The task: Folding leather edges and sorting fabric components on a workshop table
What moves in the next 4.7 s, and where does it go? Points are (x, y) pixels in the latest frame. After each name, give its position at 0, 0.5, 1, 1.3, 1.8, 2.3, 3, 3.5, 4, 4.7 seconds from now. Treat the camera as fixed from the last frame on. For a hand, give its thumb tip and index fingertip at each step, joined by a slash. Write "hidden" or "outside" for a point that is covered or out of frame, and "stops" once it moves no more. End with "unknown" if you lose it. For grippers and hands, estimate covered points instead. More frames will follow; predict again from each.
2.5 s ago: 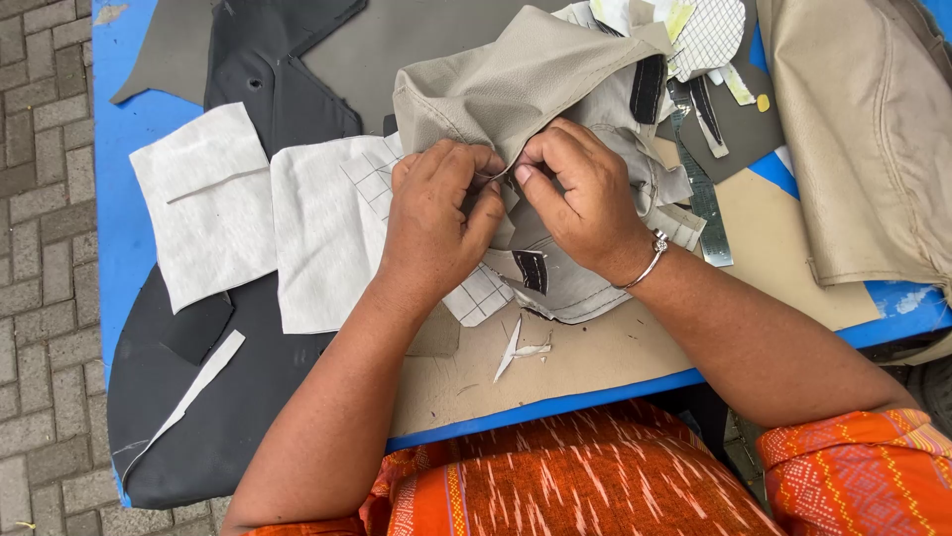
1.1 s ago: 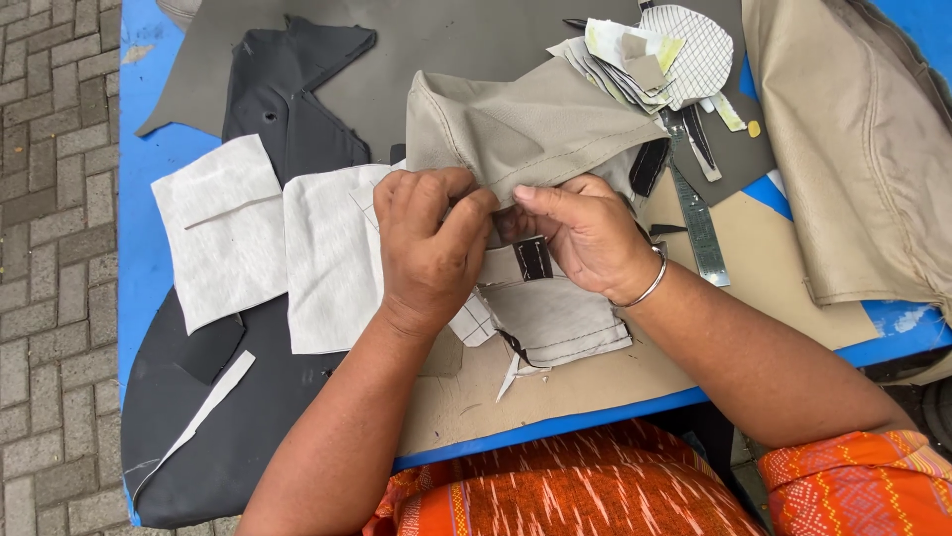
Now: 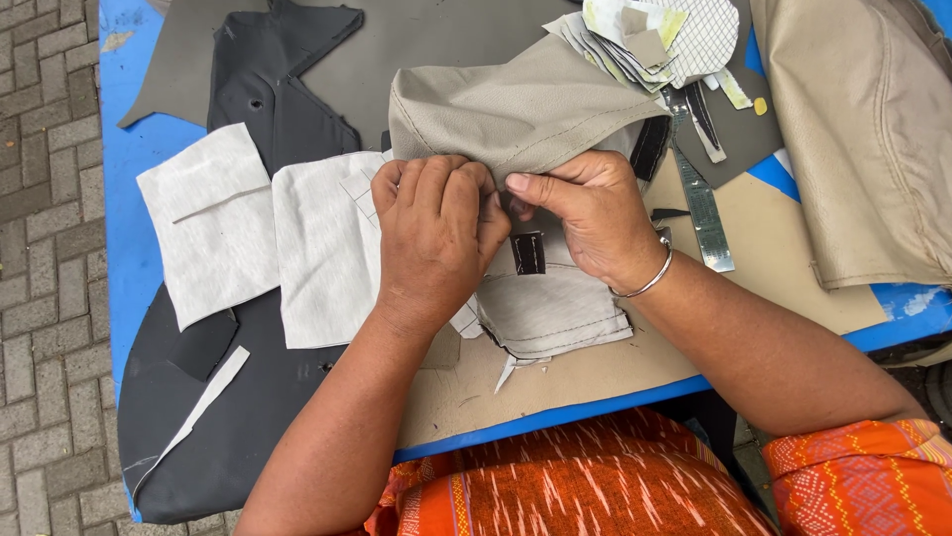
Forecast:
left hand: (490, 188)/(481, 183) (493, 203)/(481, 200) (493, 184)/(488, 180) (497, 207)/(483, 208) (491, 188)/(486, 183) (489, 186)/(484, 187) (497, 193)/(483, 182) (491, 200)/(480, 198) (510, 197)/(491, 171) (476, 179)/(482, 163)
right hand: (508, 179)/(507, 170) (508, 167)/(502, 166) (523, 168)/(515, 173) (525, 163)/(518, 167) (524, 162)/(518, 169) (517, 170)/(516, 190) (522, 162)/(517, 170) (523, 168)/(516, 179) (523, 156)/(520, 167) (531, 160)/(525, 180)

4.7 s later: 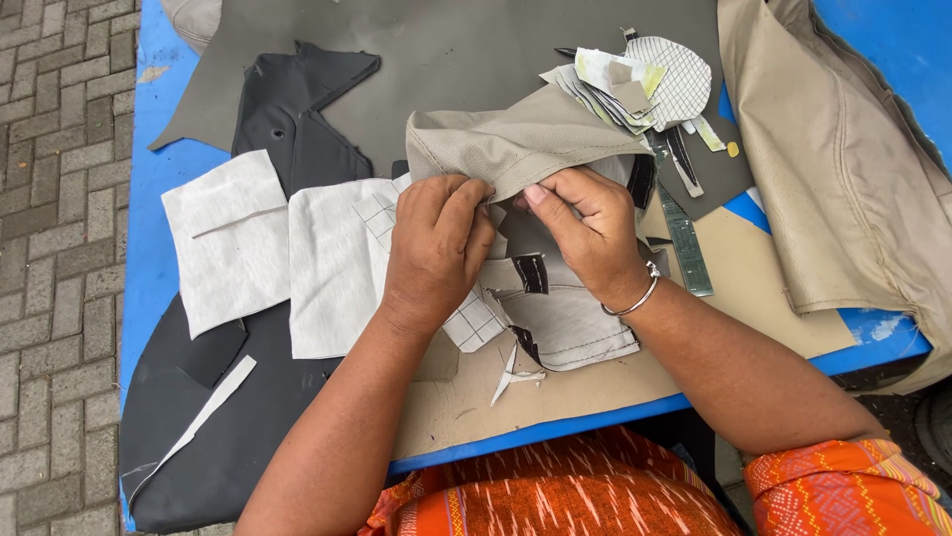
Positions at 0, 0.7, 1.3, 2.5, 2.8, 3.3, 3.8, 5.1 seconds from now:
left hand: (479, 203)/(485, 187) (492, 214)/(495, 204) (501, 214)/(499, 207) (505, 218)/(511, 212) (505, 214)/(508, 215) (499, 216)/(508, 216) (499, 208)/(506, 213) (509, 213)/(509, 214)
right hand: (529, 186)/(523, 204) (511, 189)/(509, 185) (517, 212)/(516, 188) (521, 218)/(520, 180) (525, 221)/(521, 181) (523, 220)/(520, 181) (521, 222)/(519, 185) (523, 219)/(526, 178)

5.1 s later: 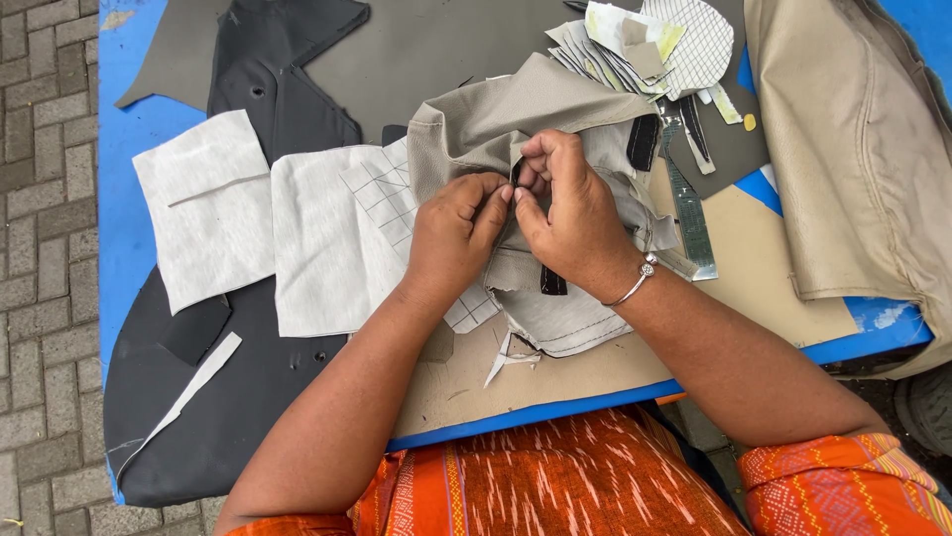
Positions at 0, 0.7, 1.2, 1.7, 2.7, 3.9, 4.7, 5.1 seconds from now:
left hand: (508, 187)/(507, 188) (509, 189)/(509, 188) (517, 197)/(513, 189) (506, 188)/(502, 184) (519, 208)/(512, 188) (509, 193)/(502, 178) (495, 186)/(490, 185) (486, 189)/(482, 194)
right hand: (523, 194)/(527, 149) (527, 194)/(530, 154) (527, 195)/(530, 156) (530, 190)/(530, 167) (528, 187)/(532, 182) (523, 169)/(520, 171) (514, 181)/(514, 192) (524, 171)/(521, 178)

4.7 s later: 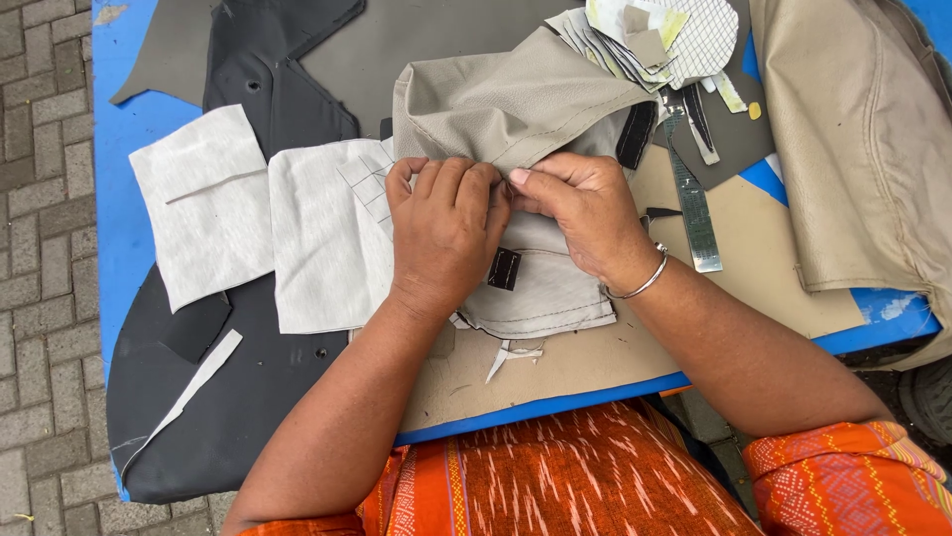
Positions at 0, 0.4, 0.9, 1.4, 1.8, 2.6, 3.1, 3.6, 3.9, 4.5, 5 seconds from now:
beige stitched leather cover with black velcro tabs: (527, 170) (531, 169) (529, 167) (520, 171) (515, 129) (504, 149) (519, 127) (517, 121) (513, 119) (510, 117) (503, 117)
left hand: (495, 181)/(490, 180) (486, 183)/(481, 188) (493, 179)/(490, 177) (476, 152)/(467, 149) (443, 86)/(438, 75) (432, 125)/(434, 111) (446, 102)/(448, 87) (450, 86)/(451, 79) (445, 86)/(444, 82) (443, 85)/(439, 89) (432, 106)/(428, 98)
right hand: (515, 175)/(515, 186) (525, 164)/(521, 171) (514, 173)/(511, 185) (504, 132)/(502, 139) (470, 53)/(470, 66) (453, 88)/(455, 97) (471, 89)/(466, 84) (470, 67)/(470, 77) (469, 74)/(465, 87) (463, 74)/(462, 89) (453, 89)/(451, 98)

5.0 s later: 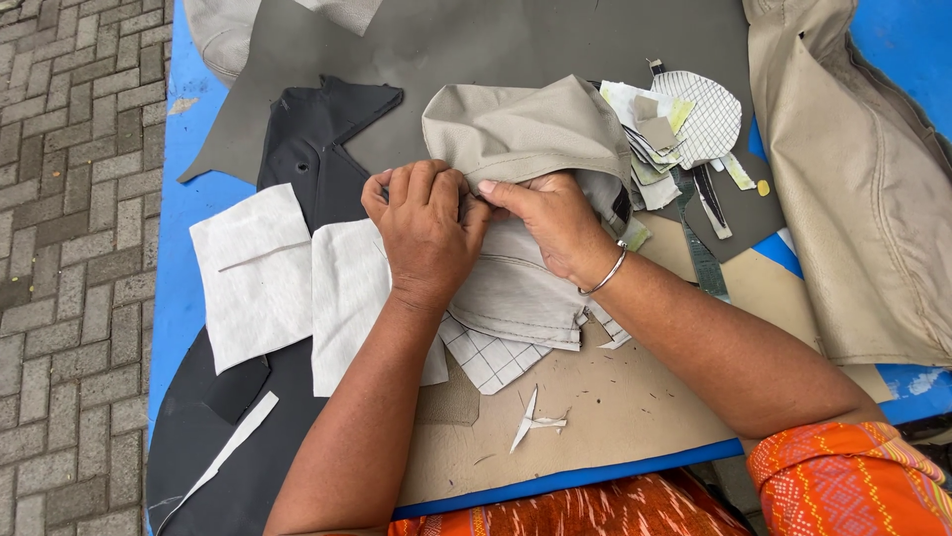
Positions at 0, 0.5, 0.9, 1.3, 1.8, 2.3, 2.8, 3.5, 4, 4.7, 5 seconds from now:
left hand: (462, 194)/(459, 188) (471, 192)/(468, 191) (472, 187)/(469, 185) (486, 189)/(471, 207) (477, 182)/(473, 177) (472, 184)/(467, 184) (465, 193)/(462, 193) (481, 190)/(475, 180) (478, 188)/(475, 186) (475, 184)/(464, 204) (491, 187)/(476, 192)
right hand: (481, 178)/(479, 186) (490, 178)/(486, 174) (492, 180)/(487, 177) (494, 179)/(487, 171) (495, 179)/(491, 174) (489, 188)/(488, 189) (495, 178)/(494, 178) (493, 184)/(493, 183) (501, 185)/(501, 187) stops

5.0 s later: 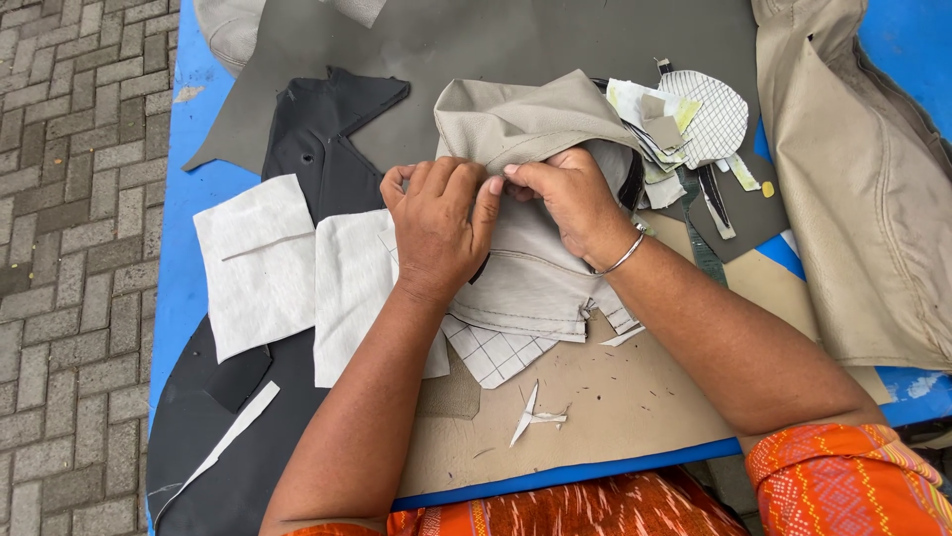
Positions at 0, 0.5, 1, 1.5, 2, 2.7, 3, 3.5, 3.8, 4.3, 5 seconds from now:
left hand: (497, 179)/(482, 184) (514, 191)/(493, 153) (488, 176)/(487, 166) (481, 176)/(489, 161) (496, 180)/(495, 171) (500, 188)/(504, 179) (502, 190)/(506, 182) (504, 188)/(505, 183) (492, 177)/(498, 168) (491, 177)/(491, 173) (481, 189)/(472, 181)
right hand: (511, 172)/(510, 181) (512, 164)/(509, 171) (509, 161)/(512, 191) (505, 170)/(495, 159) (508, 175)/(506, 165) (513, 180)/(516, 176) (516, 182)/(521, 178) (501, 159)/(529, 189) (512, 161)/(502, 168) (511, 160)/(503, 168) (506, 169)/(497, 175)

